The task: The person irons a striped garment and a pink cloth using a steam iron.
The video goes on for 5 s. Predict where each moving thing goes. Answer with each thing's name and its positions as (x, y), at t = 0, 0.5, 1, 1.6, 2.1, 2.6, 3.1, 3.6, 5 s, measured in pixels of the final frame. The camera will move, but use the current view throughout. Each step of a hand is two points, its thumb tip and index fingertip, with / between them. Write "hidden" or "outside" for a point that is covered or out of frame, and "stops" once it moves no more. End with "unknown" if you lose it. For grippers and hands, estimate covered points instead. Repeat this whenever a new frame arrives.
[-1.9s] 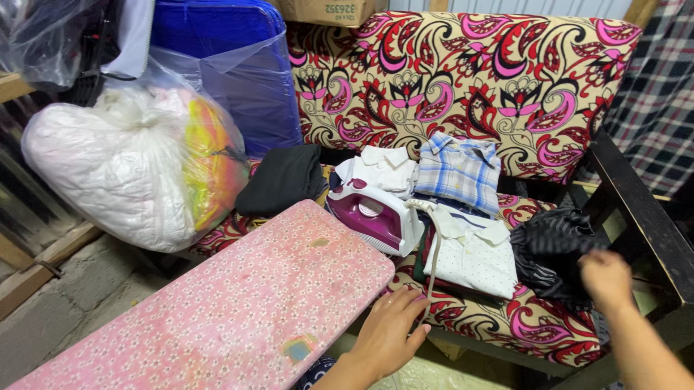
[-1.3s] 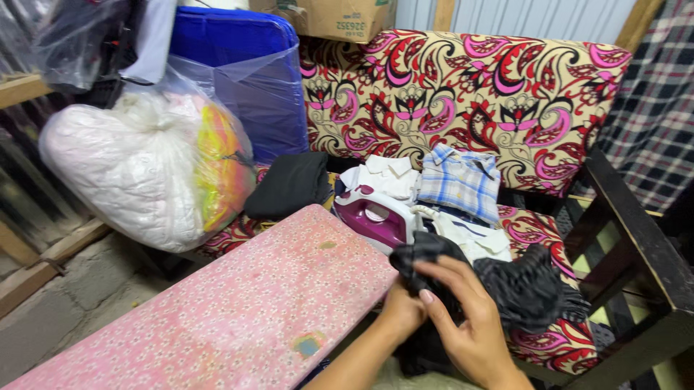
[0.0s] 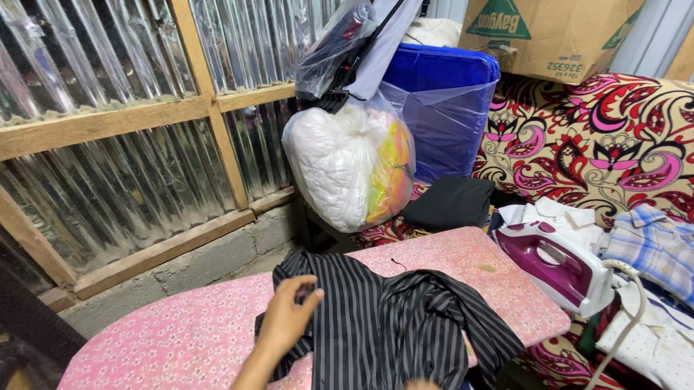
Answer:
black striped pants: (385, 320) (369, 316) (393, 305) (392, 300) (389, 304) (377, 274) (368, 285) (361, 287) (348, 288)
left hand: (319, 294)/(310, 279) (410, 364)/(411, 338) (407, 297)/(401, 254) (384, 297)/(385, 283) (376, 311)/(375, 299) (332, 224)/(337, 201) (351, 285)/(341, 269) (344, 277)/(342, 262) (328, 228)/(340, 234)
right hand: (412, 360)/(415, 349) (426, 321)/(421, 310) (446, 274)/(435, 272) (452, 269)/(442, 271) (447, 285)/(441, 278) (405, 213)/(395, 209) (400, 256)/(385, 249) (394, 257)/(382, 253) (400, 309)/(391, 299)

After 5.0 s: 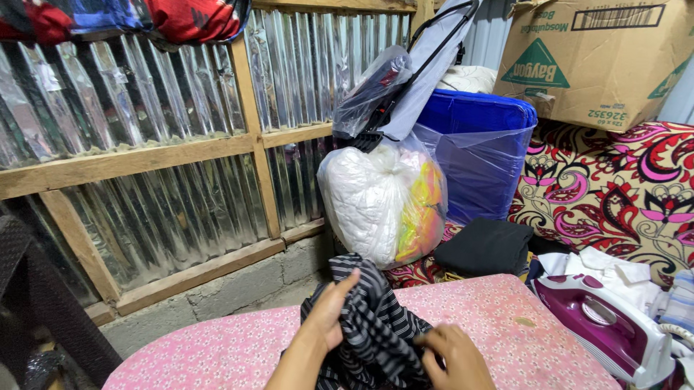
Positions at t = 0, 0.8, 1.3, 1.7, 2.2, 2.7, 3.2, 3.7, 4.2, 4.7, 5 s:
black striped pants: (374, 330) (414, 316) (426, 340) (421, 318) (436, 352) (427, 355) (431, 359) (434, 359) (428, 360) (420, 350) (428, 348)
left hand: (357, 267)/(367, 274) (345, 302)/(349, 290) (387, 273)/(394, 292) (325, 294)/(328, 289) (397, 285)/(405, 287) (395, 313)/(398, 308) (387, 309)/(386, 299) (388, 323)/(390, 313) (382, 316)/(388, 307) (371, 297)/(386, 311) (372, 284)/(393, 296)
right hand: (427, 358)/(418, 345) (587, 279)/(588, 269) (411, 337)/(427, 285) (480, 260)/(471, 249) (408, 325)/(402, 286) (415, 314)/(403, 295) (408, 309)/(398, 300) (421, 305)/(412, 297) (412, 308)/(404, 302) (424, 293)/(428, 271) (378, 348)/(371, 345)

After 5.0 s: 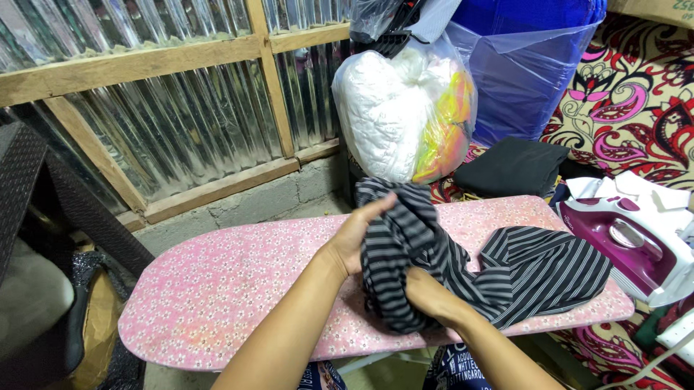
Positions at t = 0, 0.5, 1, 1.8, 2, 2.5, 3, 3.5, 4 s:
black striped pants: (445, 265) (437, 246) (431, 257) (469, 234) (472, 249) (460, 266) (468, 271) (442, 260) (359, 213)
left hand: (392, 199)/(414, 212) (329, 196)/(343, 206) (327, 248)/(325, 250) (447, 227)/(426, 228) (402, 275)/(393, 258) (369, 268)/(364, 230) (385, 315)/(392, 309) (361, 310)/(355, 292) (232, 130)/(248, 137)
right hand: (392, 263)/(386, 260) (611, 185)/(609, 190) (482, 286)/(480, 271) (526, 185)/(520, 164) (595, 195)/(603, 178) (531, 229)/(523, 202) (542, 226)/(540, 216) (478, 179)/(472, 149) (490, 262)/(486, 243)

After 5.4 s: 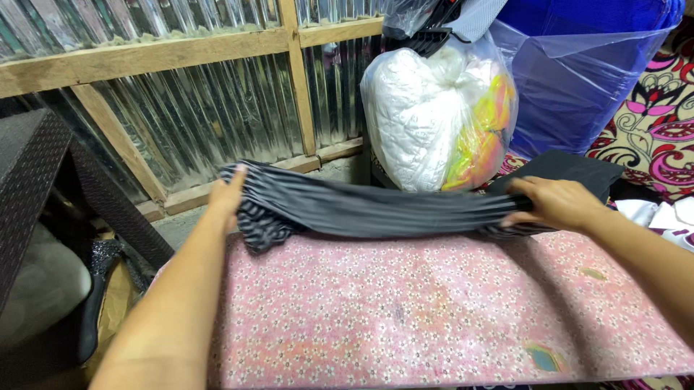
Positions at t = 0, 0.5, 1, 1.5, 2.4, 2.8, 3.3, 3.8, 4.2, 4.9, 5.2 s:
black striped pants: (369, 211) (390, 274) (386, 283) (353, 290) (360, 290) (360, 292) (377, 290) (394, 267) (363, 272) (385, 275) (385, 282)
left hand: (243, 166)/(247, 178) (188, 278)/(198, 274) (223, 303)/(220, 304) (180, 293)/(165, 286) (473, 306)/(473, 309) (497, 310)/(497, 305) (430, 260)/(431, 259) (378, 205)/(379, 204) (288, 226)/(277, 208) (176, 273)/(170, 277) (185, 298)/(179, 313)
right hand: (505, 221)/(508, 186) (613, 304)/(625, 293) (574, 279)/(585, 271) unknown

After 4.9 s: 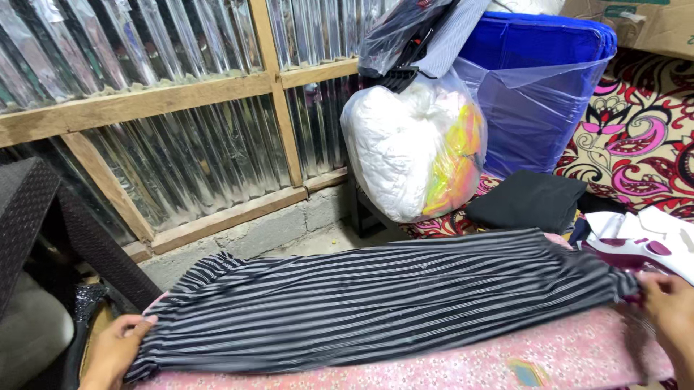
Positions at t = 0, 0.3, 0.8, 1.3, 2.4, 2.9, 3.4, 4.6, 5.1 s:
black striped pants: (369, 303) (370, 309) (370, 306) (378, 299) (361, 291) (359, 315) (355, 301) (369, 295) (369, 295)
purple and white steam iron: (640, 258) (640, 258) (640, 258) (640, 258) (640, 258) (640, 258) (640, 258) (668, 273) (657, 237)
left hand: (158, 318)/(152, 322) (168, 343)/(162, 360) (148, 328)/(153, 322) (172, 269)/(182, 271) (101, 317)/(107, 305) (184, 304)/(176, 282) (465, 338)/(448, 296) (499, 381)/(506, 365) (446, 374)/(434, 322)
right hand: (624, 272)/(623, 274) (603, 298)/(609, 297) (648, 274)/(629, 278) (580, 242)/(575, 257) (619, 279)/(614, 291) (610, 297)/(617, 292) (509, 233)/(512, 230) (641, 261)/(674, 251) (531, 275)/(539, 250)

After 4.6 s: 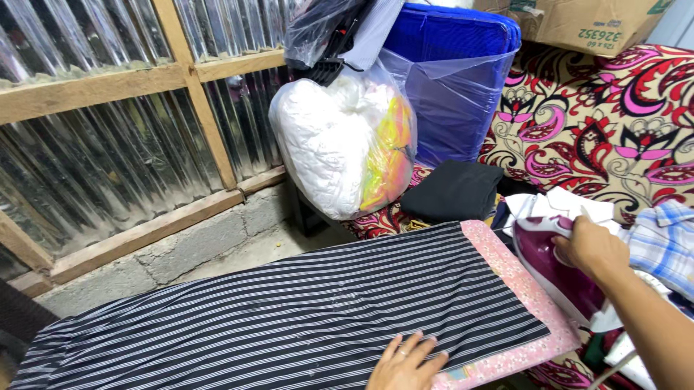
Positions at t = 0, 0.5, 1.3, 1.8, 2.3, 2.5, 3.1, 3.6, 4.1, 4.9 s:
purple and white steam iron: (564, 269) (459, 308) (480, 284) (481, 285) (517, 297) (545, 332) (486, 268) (519, 327) (466, 269) (428, 266)
left hand: (434, 376)/(440, 359) (382, 379)/(370, 325) (386, 386)/(397, 351) (401, 389)/(404, 365) outside/(404, 366) outside/(406, 368) outside/(403, 367) (392, 387)/(405, 360) outside/(403, 365) (389, 389)/(387, 384)
right hand: (552, 242)/(578, 231) (453, 273)/(461, 245) (483, 256)/(492, 233) (481, 256)/(496, 237) (514, 267)/(530, 245) (540, 298)/(556, 267) (478, 235)/(491, 216) (508, 285)/(522, 258) (459, 236)/(473, 216) (427, 234)/(437, 215)

